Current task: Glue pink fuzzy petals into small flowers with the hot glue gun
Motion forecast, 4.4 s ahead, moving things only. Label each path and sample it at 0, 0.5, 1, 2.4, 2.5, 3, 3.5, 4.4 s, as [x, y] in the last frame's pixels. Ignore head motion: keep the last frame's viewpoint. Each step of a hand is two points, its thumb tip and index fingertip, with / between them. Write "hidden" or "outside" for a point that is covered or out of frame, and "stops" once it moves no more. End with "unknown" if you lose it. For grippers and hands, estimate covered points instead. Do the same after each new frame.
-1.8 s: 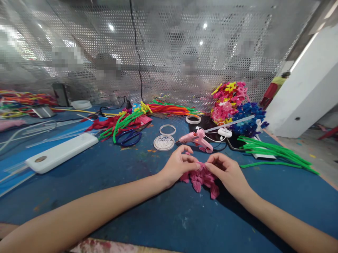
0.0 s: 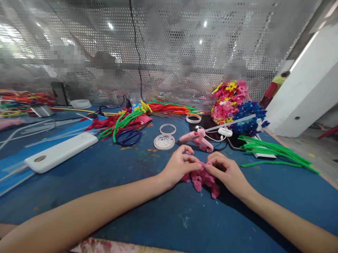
right hand: [205, 165]/[209, 172] [208, 161]/[210, 165] [205, 166]/[209, 168] [204, 162]/[208, 164] [204, 163]/[208, 165] [203, 164]/[208, 167] [204, 164]/[208, 167] [212, 163]/[211, 160]

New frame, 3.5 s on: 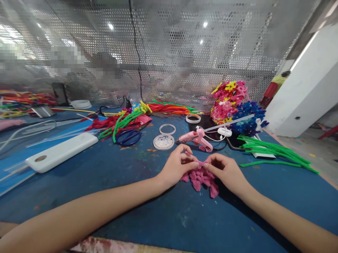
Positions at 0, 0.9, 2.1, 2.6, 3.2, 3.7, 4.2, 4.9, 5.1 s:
pink fuzzy flower: [201, 164] [202, 165] [200, 165] [202, 161] [203, 151] [201, 161] [202, 161] [202, 164] [202, 165]
left hand: [202, 164]/[191, 155] [201, 162]/[190, 154] [200, 165]/[187, 154] [200, 162]/[190, 153] [190, 146]/[192, 141] [200, 160]/[192, 154] [198, 156]/[193, 156] [200, 162]/[190, 156] [200, 163]/[188, 157]
right hand: [203, 164]/[207, 167] [211, 163]/[210, 160] [206, 168]/[203, 167] [207, 157]/[207, 162] [211, 156]/[208, 156] [213, 159]/[211, 153] [208, 163]/[207, 166] [215, 167]/[208, 168] [212, 170]/[207, 171]

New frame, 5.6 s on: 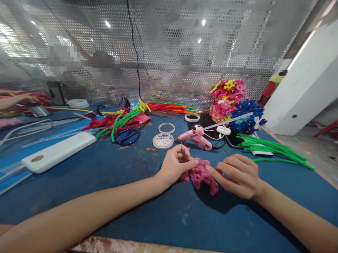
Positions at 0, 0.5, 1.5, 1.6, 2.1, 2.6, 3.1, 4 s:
pink fuzzy flower: [202, 164] [200, 168] [190, 171] stops
left hand: [201, 162]/[188, 158] [200, 167]/[192, 159] [164, 146]/[163, 143] [165, 145]/[163, 143] [166, 141]/[167, 141] [166, 143]/[165, 143] [166, 140]/[167, 141] [166, 132]/[166, 134]
right hand: [215, 171]/[212, 173] [214, 160]/[219, 167] [209, 156]/[215, 162] stops

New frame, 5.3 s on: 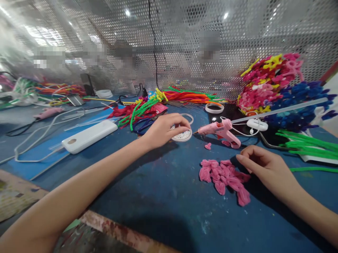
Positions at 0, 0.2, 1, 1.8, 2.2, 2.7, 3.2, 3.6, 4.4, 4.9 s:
pink fuzzy flower: [211, 169] [211, 169] [211, 169] [211, 169] [211, 169] [210, 168] [210, 168] [220, 172] [220, 182] [221, 182]
left hand: [189, 129]/[188, 131] [181, 128]/[180, 129] [184, 131]/[184, 130] [185, 124]/[184, 125] [200, 145]/[199, 143] [204, 158]/[202, 151] [210, 160]/[204, 145] [213, 175]/[212, 159] [218, 185]/[221, 176] [216, 183]/[221, 182]
right hand: [237, 156]/[245, 166] [236, 157]/[245, 166] [236, 156]/[244, 165] [238, 155]/[247, 163] [234, 172]/[235, 174] [216, 165]/[214, 168] [224, 168]/[215, 167] [235, 187]/[223, 185] [241, 209]/[220, 200] [241, 208]/[219, 199]

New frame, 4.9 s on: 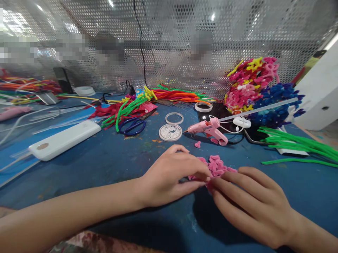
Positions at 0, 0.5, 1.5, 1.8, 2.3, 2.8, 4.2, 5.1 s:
pink fuzzy flower: [210, 181] [211, 180] [209, 180] [210, 186] [208, 195] [208, 200] hidden [214, 174]
left hand: [205, 182]/[210, 181] [198, 181]/[213, 182] [195, 174]/[211, 167] [208, 183]/[215, 172] [211, 193]/[217, 177] [210, 198]/[217, 185] [207, 177]/[212, 187] [209, 170]/[205, 174]
right hand: [228, 205]/[209, 198] [229, 201]/[211, 195] [231, 201]/[215, 197] [228, 209]/[215, 209] [225, 217]/[215, 218] [223, 225]/[213, 222] unknown

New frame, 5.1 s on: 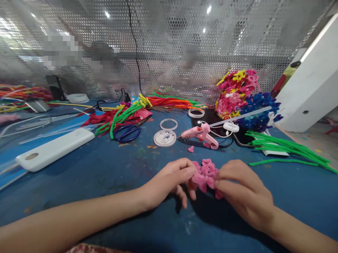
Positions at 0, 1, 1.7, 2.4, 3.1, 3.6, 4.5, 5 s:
pink fuzzy flower: [205, 177] [206, 193] [204, 186] [205, 186] [207, 188] [207, 191] stops
left hand: [199, 173]/[197, 177] [206, 194]/[200, 200] [202, 188]/[199, 195] [204, 185]/[202, 191] [205, 189]/[205, 195] [204, 193]/[205, 196] stops
right hand: [221, 185]/[213, 190] [216, 196]/[212, 205] [207, 187]/[207, 201] [210, 187]/[209, 200] [207, 192]/[211, 203] [207, 194]/[214, 205] stops

